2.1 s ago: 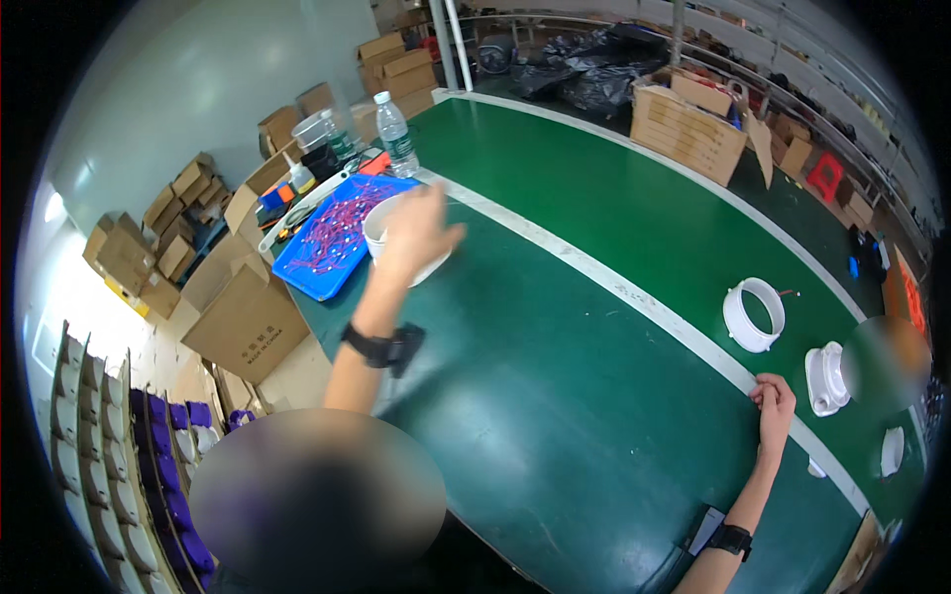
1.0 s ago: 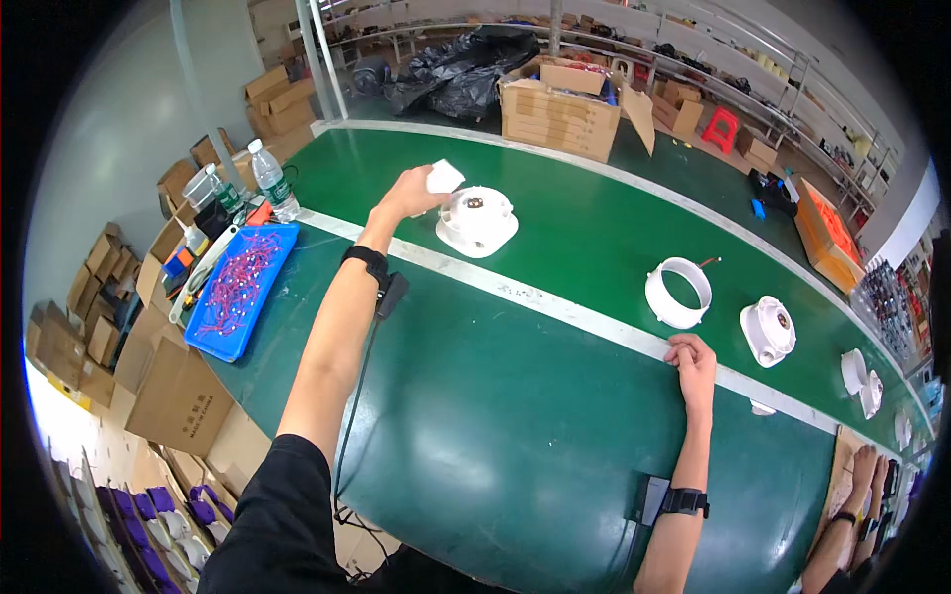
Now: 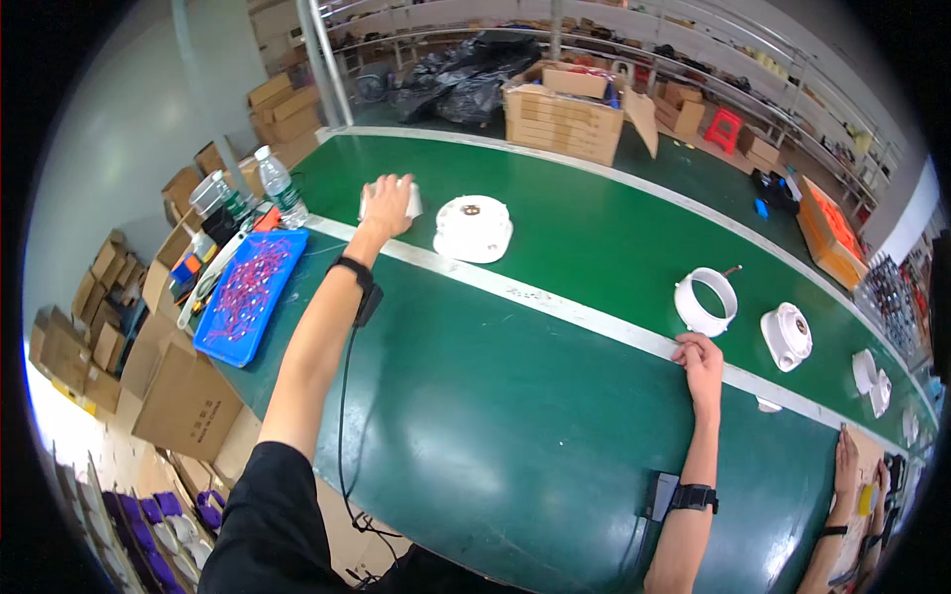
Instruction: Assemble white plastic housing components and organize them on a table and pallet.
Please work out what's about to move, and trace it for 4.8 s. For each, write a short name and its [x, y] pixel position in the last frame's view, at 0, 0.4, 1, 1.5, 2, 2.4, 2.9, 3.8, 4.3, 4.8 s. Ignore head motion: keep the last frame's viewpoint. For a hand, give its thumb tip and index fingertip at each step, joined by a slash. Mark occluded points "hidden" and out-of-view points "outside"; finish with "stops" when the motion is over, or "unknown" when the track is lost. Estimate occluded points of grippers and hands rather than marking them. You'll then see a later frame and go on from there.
white plastic ring: [391, 200] [461, 197] stops
left hand: [406, 219]/[408, 175] [454, 240]/[453, 200] [415, 248]/[413, 223] [329, 429]/[331, 416] [270, 474]/[275, 464] outside unknown
right hand: [689, 346]/[678, 340] [679, 341]/[668, 334] [681, 337]/[671, 331] [480, 286]/[477, 285] [314, 401]/[317, 399] [179, 400]/[190, 406] [55, 413]/[58, 420] unknown

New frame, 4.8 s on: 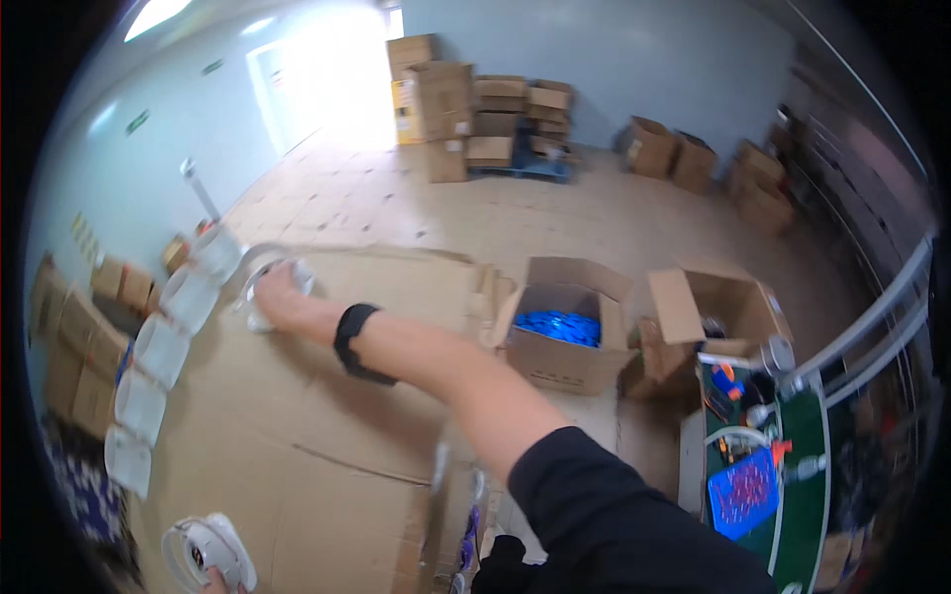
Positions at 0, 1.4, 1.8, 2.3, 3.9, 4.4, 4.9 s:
white housing with ring: [208, 554] [733, 565] hidden hidden [745, 554] stops
white housing with ring: [279, 287] [762, 553] hidden hidden [773, 555] stops
white housing with ring: [129, 460] [129, 460] [129, 460] [129, 460] hidden outside [711, 593]
white plastic housing base: [224, 260] [224, 260] [224, 260] [224, 260] [762, 443] outside outside
white plastic ring with wire: [211, 247] [211, 247] [211, 247] [211, 247] [755, 430] outside outside
left hand: [238, 586]/[217, 564] [720, 586]/[718, 584] [762, 546]/[763, 539] [102, 440]/[85, 404] unknown
right hand: [280, 316]/[275, 298] [750, 562]/[753, 562] [795, 511]/[796, 507] [645, 431]/[633, 422] [739, 491]/[747, 476] outside outside

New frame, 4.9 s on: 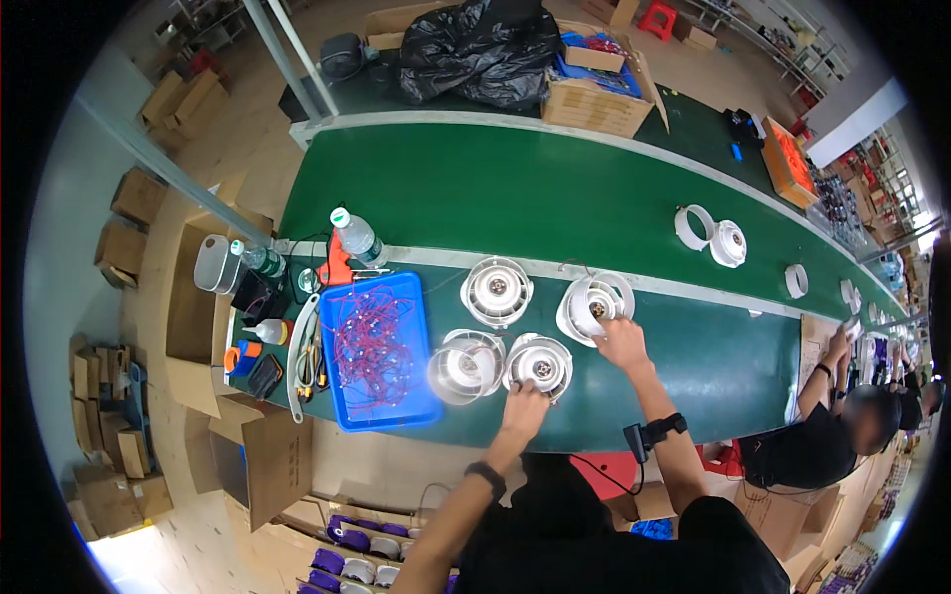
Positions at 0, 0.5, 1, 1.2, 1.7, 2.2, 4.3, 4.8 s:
white housing with ring: [538, 367] [539, 370] [537, 377] [541, 364] [534, 333] hidden hidden [538, 338]
white plastic housing base: [590, 312] [607, 243] [586, 219] stops
white plastic ring with wire: [602, 301] [618, 231] [512, 203] [504, 207] stops
left hand: [537, 406]/[537, 403] [544, 405]/[544, 402] [546, 409]/[544, 405] [560, 397]/[556, 391] [572, 356]/[568, 346] outside unknown
right hand: [594, 340]/[598, 328] [607, 266]/[605, 265] [520, 252]/[515, 240] [577, 321]/[571, 315] [579, 387]/[573, 383] [314, 558]/[328, 554] unknown

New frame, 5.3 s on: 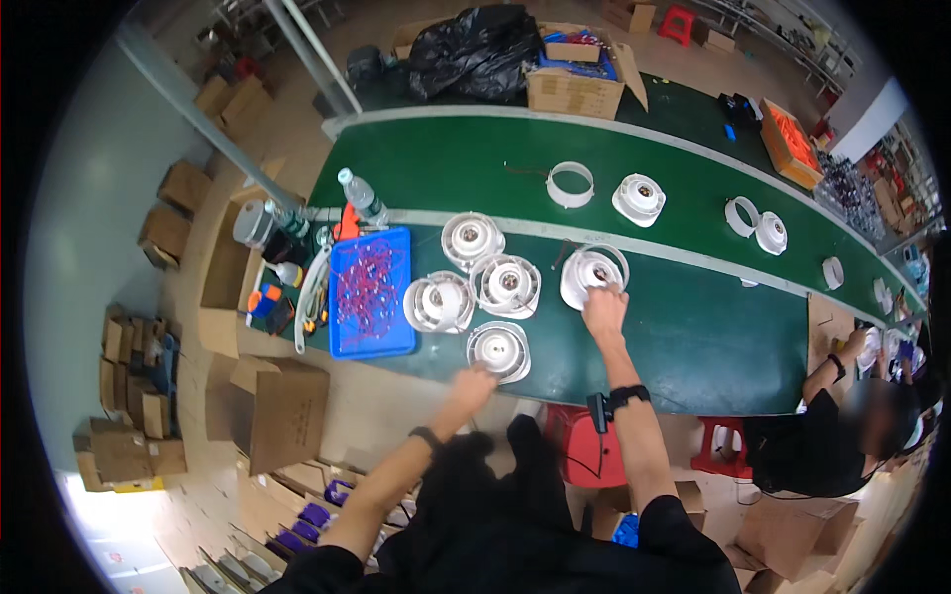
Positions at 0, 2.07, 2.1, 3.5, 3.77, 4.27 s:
white housing with ring: [593, 276] hidden hidden hidden hidden [294, 347]
white plastic housing base: hidden hidden hidden hidden outside [307, 508]
white plastic ring: hidden hidden hidden hidden outside [311, 503]
right hand: [591, 302]/[589, 297] outside outside outside outside outside

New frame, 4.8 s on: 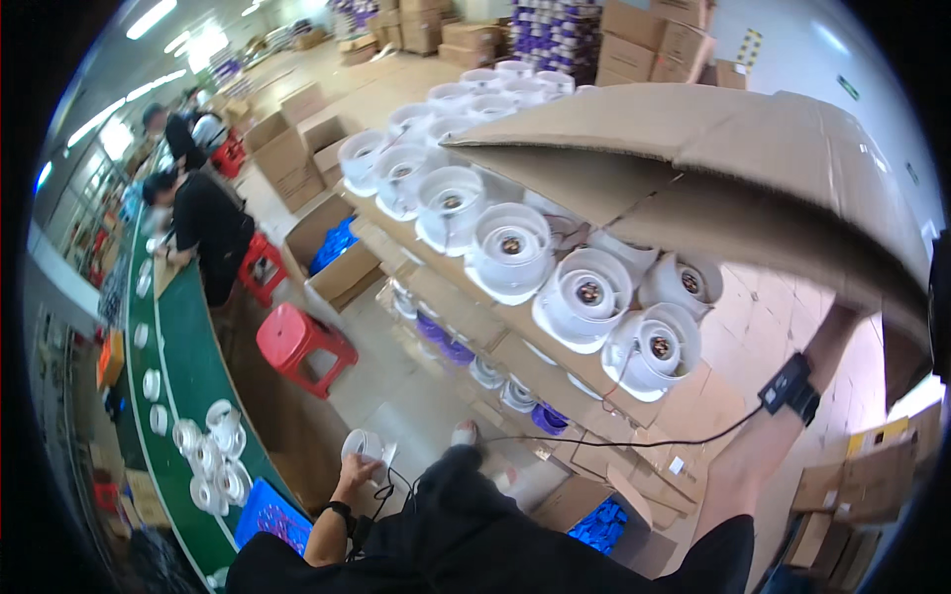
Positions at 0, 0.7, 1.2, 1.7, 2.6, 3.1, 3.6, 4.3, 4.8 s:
white plastic housing base: [373, 454] [399, 432] [420, 429] [423, 431] [370, 458] [393, 439] [324, 415] [216, 312] [148, 417]
white plastic ring: [361, 448] [387, 423] [412, 418] [413, 417] [361, 438] [388, 423] [294, 414] [185, 319] [134, 413]
large flattened cardboard sheet: [713, 171] [796, 169] [890, 232] [851, 397] [642, 431] [652, 411] hidden hidden hidden
left hand: [378, 467]/[369, 467] [405, 440]/[396, 436] [429, 439]/[418, 434] [419, 444]/[410, 434] [358, 468]/[350, 450] [390, 457]/[384, 443] [334, 426]/[325, 426] [220, 320]/[216, 322] [152, 419]/[150, 421]

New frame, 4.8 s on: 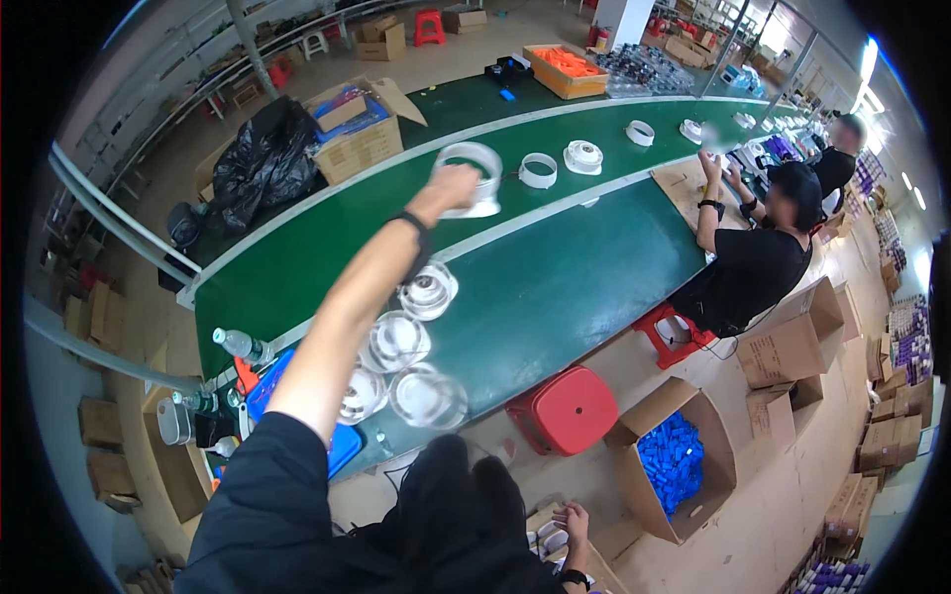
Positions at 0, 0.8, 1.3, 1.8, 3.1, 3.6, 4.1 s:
white housing with ring: [426, 396] [426, 396] [426, 396] [425, 391] [414, 404] [399, 405] [397, 410]
white plastic ring: [468, 168] [380, 210] [402, 214] stops
left hand: [466, 202]/[464, 193] [395, 233]/[392, 225] [428, 305]/[435, 289] [427, 373]/[440, 375] [404, 400]/[408, 389] [389, 403]/[397, 391] [390, 403]/[393, 400]
right hand: [567, 508]/[563, 502] [555, 474]/[547, 470] [555, 473]/[548, 468] [540, 477]/[535, 467] [543, 546]/[538, 538] [549, 537]/[543, 530] [550, 539]/[544, 533]

